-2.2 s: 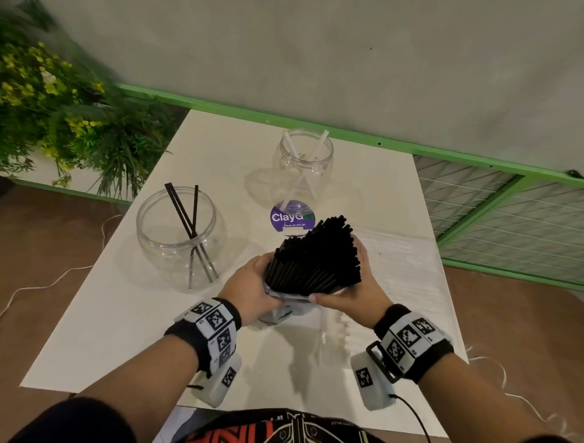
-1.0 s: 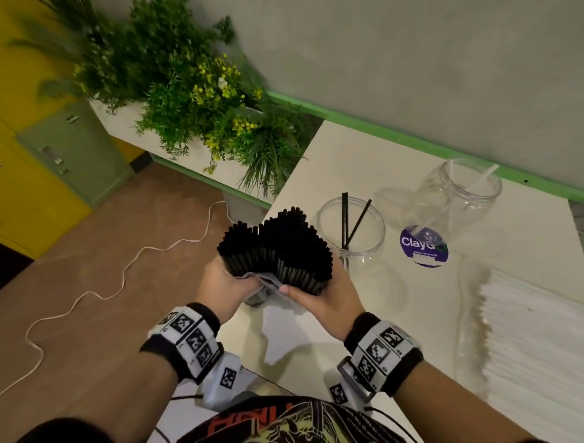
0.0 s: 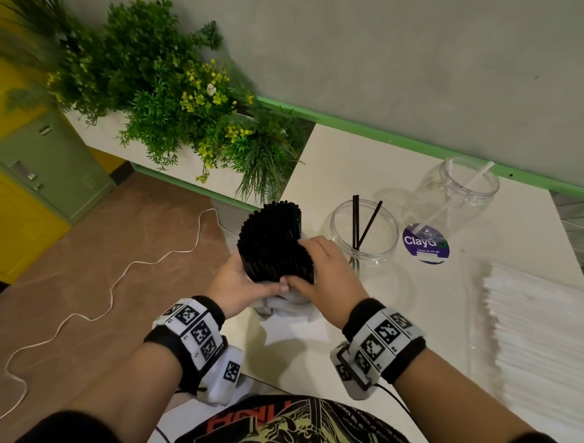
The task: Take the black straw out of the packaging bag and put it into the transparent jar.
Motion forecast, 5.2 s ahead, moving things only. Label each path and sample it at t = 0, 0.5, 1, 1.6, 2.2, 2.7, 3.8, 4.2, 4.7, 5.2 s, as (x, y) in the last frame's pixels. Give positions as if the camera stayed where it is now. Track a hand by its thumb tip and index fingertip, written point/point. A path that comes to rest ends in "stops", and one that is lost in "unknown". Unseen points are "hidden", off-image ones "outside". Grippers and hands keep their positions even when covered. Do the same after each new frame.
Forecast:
plastic bag of black straws: (276, 263) (280, 262) (288, 263) (288, 264) (289, 263) (288, 263) (286, 262) (282, 261) (287, 264) (290, 267)
bunch of black straws: hidden (317, 263) (375, 206) (375, 227) (364, 232) (366, 231) (377, 230) (377, 230) (377, 230) hidden
bunch of black straws: hidden hidden hidden hidden hidden hidden hidden hidden (329, 250) (381, 201)
left hand: (289, 289)/(269, 253) (293, 281)/(272, 249) (290, 275)/(271, 250) (287, 274)/(269, 251) (286, 274)/(268, 251) (285, 273)/(267, 251) (291, 283)/(272, 257) (284, 284)/(269, 258) (283, 279)/(268, 257) (279, 274)/(265, 256)
right hand: (286, 279)/(294, 245) (290, 270)/(304, 265) (374, 156)/(386, 156) (366, 196)/(379, 198) (359, 199)/(348, 179) (381, 185)/(371, 184) (298, 278)/(317, 228) (288, 271)/(297, 248) (307, 247)/(320, 247) (396, 150)/(394, 151)

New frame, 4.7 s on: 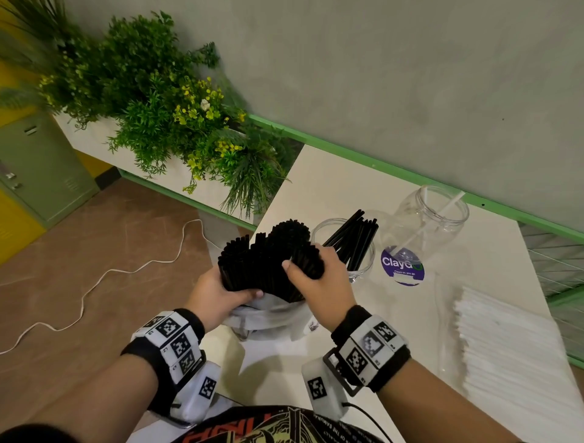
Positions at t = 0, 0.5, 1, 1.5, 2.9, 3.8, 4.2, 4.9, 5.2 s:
plastic bag of black straws: (265, 279) (268, 281) (272, 281) (272, 280) (271, 282) (269, 283) (259, 285) (258, 293) (260, 292)
bunch of black straws: (305, 267) (354, 222) (401, 186) (355, 232) (342, 248) hidden hidden hidden hidden
left hand: (260, 293)/(247, 271) (257, 288)/(243, 269) (258, 289)/(245, 270) (258, 288)/(245, 268) (257, 290)/(244, 271) (256, 290)/(244, 269) (253, 294)/(246, 273) (262, 306)/(245, 273) (262, 300)/(246, 276)
right hand: (284, 263)/(296, 263) (369, 176)/(367, 177) (425, 140)/(433, 137) (355, 206)/(356, 202) (341, 216)/(337, 207) (318, 252)/(330, 223) (268, 282)/(283, 231) (277, 284)/(289, 265) (284, 272)/(295, 268)

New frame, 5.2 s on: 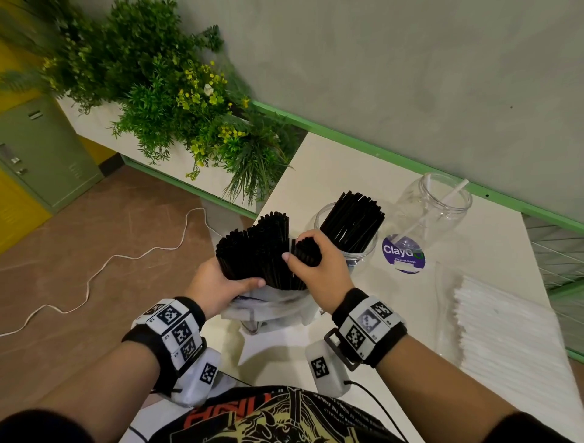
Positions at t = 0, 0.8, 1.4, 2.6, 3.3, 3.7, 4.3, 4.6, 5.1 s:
plastic bag of black straws: (261, 274) (267, 276) (269, 274) stops
bunch of black straws: (304, 257) (314, 254) (354, 205) (341, 232) (347, 229) hidden hidden hidden hidden
right hand: (285, 254)/(296, 250) (300, 236)/(299, 220) (366, 146)/(371, 141) (333, 224)/(332, 220) (365, 214)/(361, 202) (372, 208)/(377, 201) (380, 207)/(389, 203) (386, 214)/(383, 209) (341, 219)/(342, 204)

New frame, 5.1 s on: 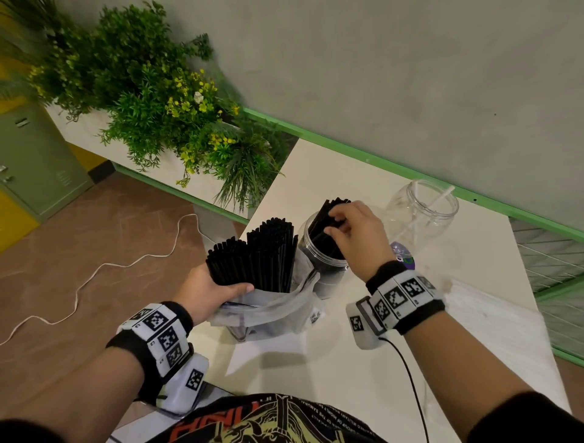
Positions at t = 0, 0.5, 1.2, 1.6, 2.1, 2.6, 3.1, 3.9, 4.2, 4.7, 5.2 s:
plastic bag of black straws: (261, 280) (260, 280) (260, 280) (258, 280) (259, 280) (260, 280) (250, 279) (250, 285) (253, 284) (254, 281) (260, 283)
bunch of black straws: hidden hidden hidden hidden hidden hidden hidden (284, 275) (280, 279) (290, 270) (326, 238)
left hand: (250, 286)/(239, 266) (250, 286)/(239, 267) (249, 287)/(239, 266) (247, 285)/(236, 265) (247, 285)/(238, 267) (246, 286)/(236, 267) (242, 290)/(236, 273) (259, 297)/(248, 270) (261, 293)/(250, 273) (257, 283)/(248, 265) (253, 281)/(245, 265)
right hand: (328, 228)/(329, 213) (315, 213)/(319, 205) (330, 219)/(351, 183) (315, 211)/(325, 205) (319, 210)/(311, 197) (322, 204)/(329, 185) (263, 278)/(299, 222) (266, 279)/(279, 273) (266, 280)/(270, 269) (275, 270)/(283, 269) (324, 210)/(345, 182)

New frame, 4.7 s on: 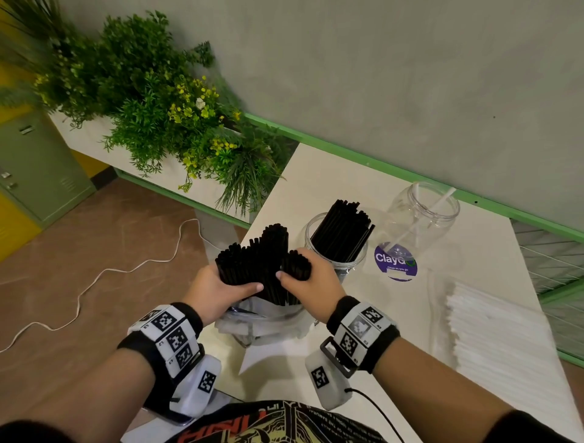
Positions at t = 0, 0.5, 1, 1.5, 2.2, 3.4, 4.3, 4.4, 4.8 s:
bunch of black straws: (293, 272) (329, 239) (347, 213) (382, 183) (340, 237) (330, 245) hidden hidden hidden
right hand: (278, 273)/(286, 272) (327, 212)/(347, 184) (357, 178)/(377, 144) (401, 151)/(427, 109) (331, 227)/(334, 218) (319, 245)/(313, 238) (369, 216)/(370, 209) (369, 212)/(374, 202) (377, 216)/(378, 200)

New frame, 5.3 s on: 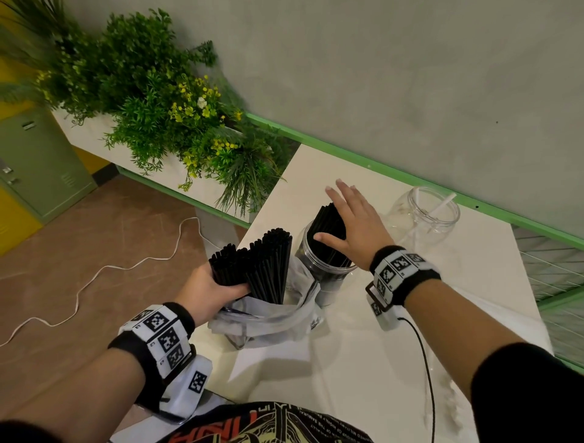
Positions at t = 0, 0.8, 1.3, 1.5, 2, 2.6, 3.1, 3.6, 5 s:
bunch of black straws: hidden hidden hidden hidden hidden (280, 278) (301, 267) (300, 263) (361, 191)
left hand: (249, 285)/(244, 274) (249, 284)/(243, 275) (249, 285)/(244, 273) (249, 291)/(241, 277) (259, 295)/(250, 280) (266, 298)/(256, 269) (257, 285)/(248, 268) (260, 287)/(252, 267) (262, 282)/(254, 266)
right hand: (317, 232)/(330, 186) (309, 215)/(320, 202) (321, 212)/(331, 190) (292, 258)/(310, 213) (254, 298)/(268, 249) (262, 287)/(270, 271) (295, 249)/(301, 231) (305, 234)/(294, 222) (389, 133)/(393, 113)

